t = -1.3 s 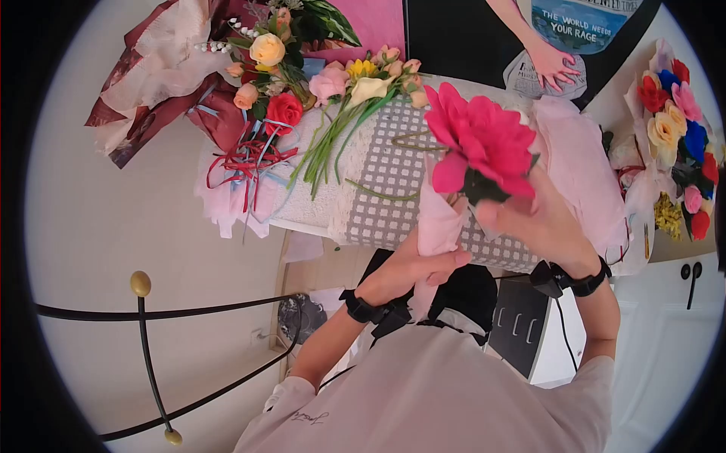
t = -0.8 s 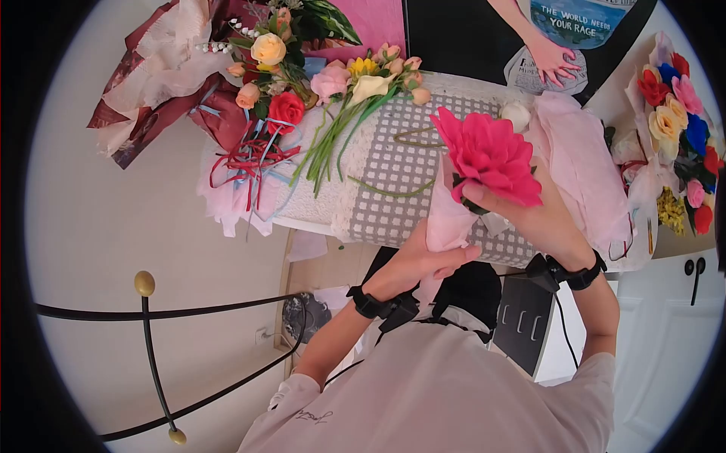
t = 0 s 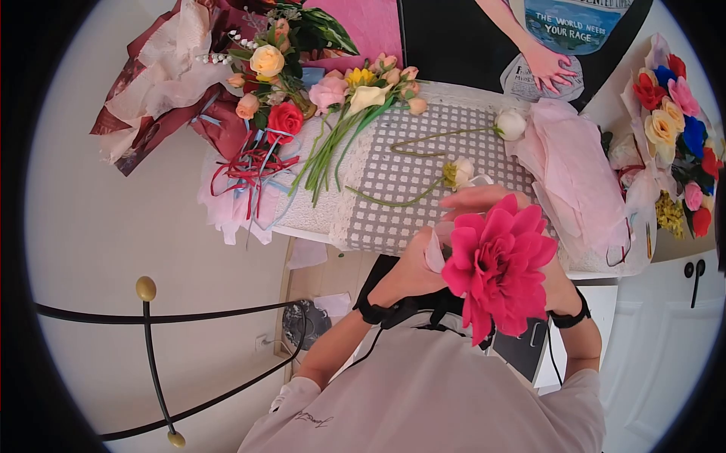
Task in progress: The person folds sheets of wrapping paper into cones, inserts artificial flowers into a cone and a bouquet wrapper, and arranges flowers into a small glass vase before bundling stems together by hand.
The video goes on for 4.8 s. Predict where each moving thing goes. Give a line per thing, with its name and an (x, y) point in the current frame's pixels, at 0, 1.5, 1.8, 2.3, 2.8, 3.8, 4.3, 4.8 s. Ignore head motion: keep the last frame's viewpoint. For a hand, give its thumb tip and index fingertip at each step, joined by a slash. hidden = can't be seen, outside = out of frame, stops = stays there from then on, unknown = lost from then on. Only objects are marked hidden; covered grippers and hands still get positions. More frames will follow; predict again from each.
large hot-pink artificial flower: (497, 266) (457, 179) (485, 216) (489, 238) (478, 253) (482, 226) (485, 314) (495, 290)
pale pink paper cone: (434, 254) (445, 247) (465, 271) (466, 287) (462, 281) (453, 271) hidden hidden
left hand: (474, 279)/(479, 249) (478, 266)/(466, 268) (496, 288)/(497, 272) (489, 310)/(493, 286) (464, 314)/(464, 255) (473, 280)/(457, 227) (457, 295)/(460, 256) (480, 304)/(486, 269)
right hand: (462, 289)/(455, 204) (422, 305)/(421, 308) (434, 299)/(431, 307) (438, 304)/(434, 310) (435, 302)/(434, 307) (440, 279)/(430, 267) (455, 302)/(454, 285) (459, 304)/(456, 291)

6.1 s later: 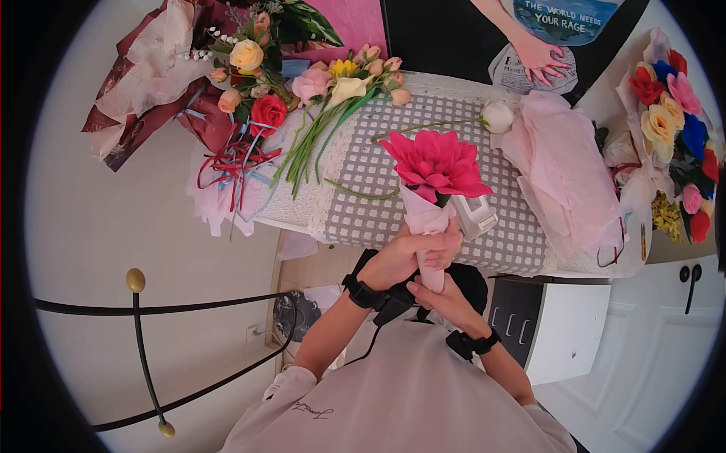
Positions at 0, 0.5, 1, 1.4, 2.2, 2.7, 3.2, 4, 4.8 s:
large hot-pink artificial flower: (437, 166) (447, 180) (539, 290) (534, 319) (454, 269) (411, 244) (404, 258) (435, 201) (396, 160)
pale pink paper cone: (428, 230) (427, 240) (475, 284) (471, 298) (410, 274) (400, 307) (409, 325) (419, 264) (416, 251)
left hand: (450, 241)/(450, 239) (451, 253)/(450, 250) (468, 290)/(467, 267) (469, 314)/(482, 285) (440, 304)/(449, 245) (409, 286)/(416, 259) (406, 295)/(406, 249) (436, 254)/(434, 232) (415, 232)/(414, 206)
right hand: (409, 285)/(419, 297) (423, 298)/(429, 282) (490, 284)/(484, 260) (486, 294)/(474, 258) (446, 281)/(454, 258) (434, 260)/(432, 247) (435, 275)/(423, 262) (446, 242)/(444, 236) (426, 283)/(438, 232)

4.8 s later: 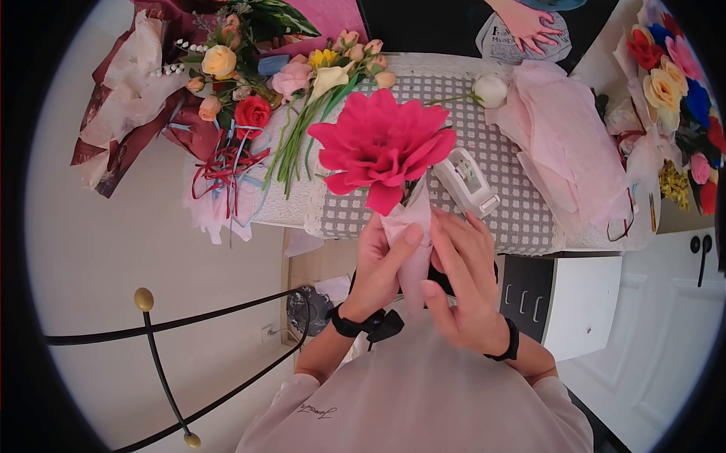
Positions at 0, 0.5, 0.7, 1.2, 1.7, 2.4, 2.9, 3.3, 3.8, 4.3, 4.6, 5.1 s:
large hot-pink artificial flower: (381, 149) (367, 155) (371, 157) (352, 154) (368, 169) (356, 141) stops
pale pink paper cone: (412, 246) (408, 241) (406, 241) (393, 236) (407, 247) (383, 227) stops
left hand: (409, 224)/(406, 196) (410, 228)/(404, 201) (409, 228)/(406, 206) (392, 220)/(403, 210) (404, 234)/(412, 218) (382, 203)/(392, 197) stops
right hand: (425, 279)/(432, 224) (415, 284)/(433, 225) (416, 281)/(430, 226) (504, 225)/(511, 203) (494, 207)/(495, 194) (651, 37)/(638, 28) unknown

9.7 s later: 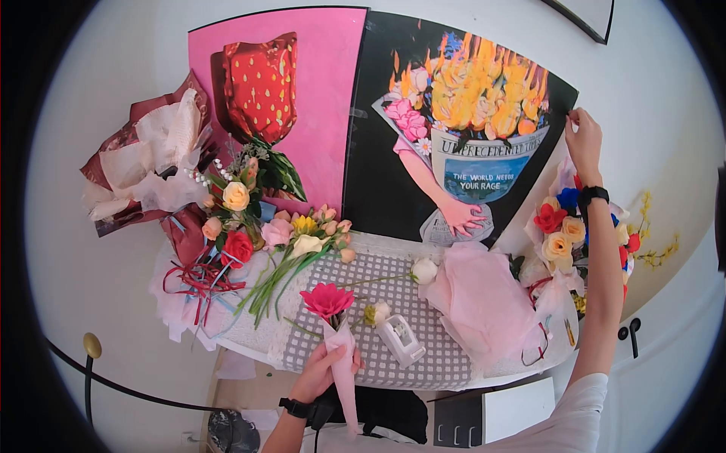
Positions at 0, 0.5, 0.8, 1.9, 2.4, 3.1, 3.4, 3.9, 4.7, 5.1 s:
right hand: (570, 116)/(574, 118) (574, 115)/(576, 117) (578, 117)/(579, 118) (569, 119)/(571, 121) (571, 118)/(570, 120) (567, 118)/(570, 123) (567, 119)/(571, 126) (569, 120)/(572, 129) (573, 121)/(572, 130) (608, 111)/(597, 118)

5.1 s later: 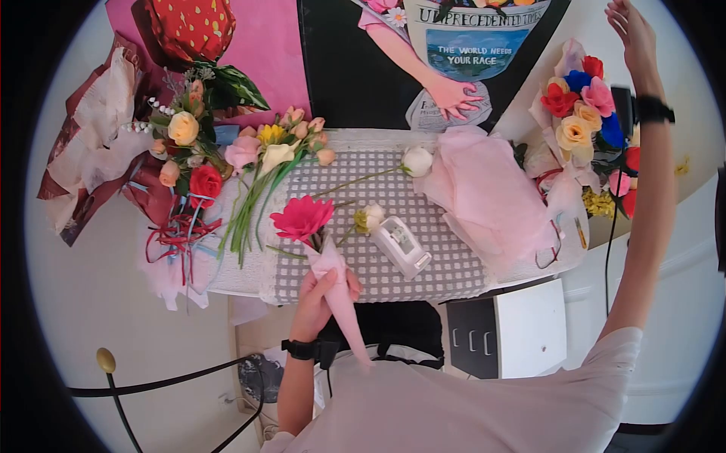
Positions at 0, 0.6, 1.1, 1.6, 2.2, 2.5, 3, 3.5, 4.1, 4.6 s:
large hot-pink artificial flower: (302, 219) (298, 220) (292, 222) (299, 219) (297, 219) (301, 217) (294, 193) (296, 200) (419, 251) (377, 279)
pale pink paper cone: (336, 287) (336, 292) (334, 289) (337, 285) (337, 284) (336, 283) (340, 275) (340, 275) (379, 282) (352, 307)
left hand: (331, 270)/(344, 272) (330, 268)/(342, 265) (328, 267)/(340, 263) (330, 266)/(343, 263) (331, 267)/(344, 263) (331, 268)/(342, 261) (340, 254)/(344, 240) (349, 250)/(347, 251) (399, 297)/(388, 281) (355, 321)/(344, 301)
right hand: outside/(611, 2) (436, 327)/(438, 321) (493, 235)/(499, 206) (463, 234)/(476, 193) (472, 257)/(471, 209) (471, 236)/(474, 199) (372, 344)/(371, 307) (365, 343)/(380, 355) (408, 287)/(409, 270) (355, 304)/(358, 284)

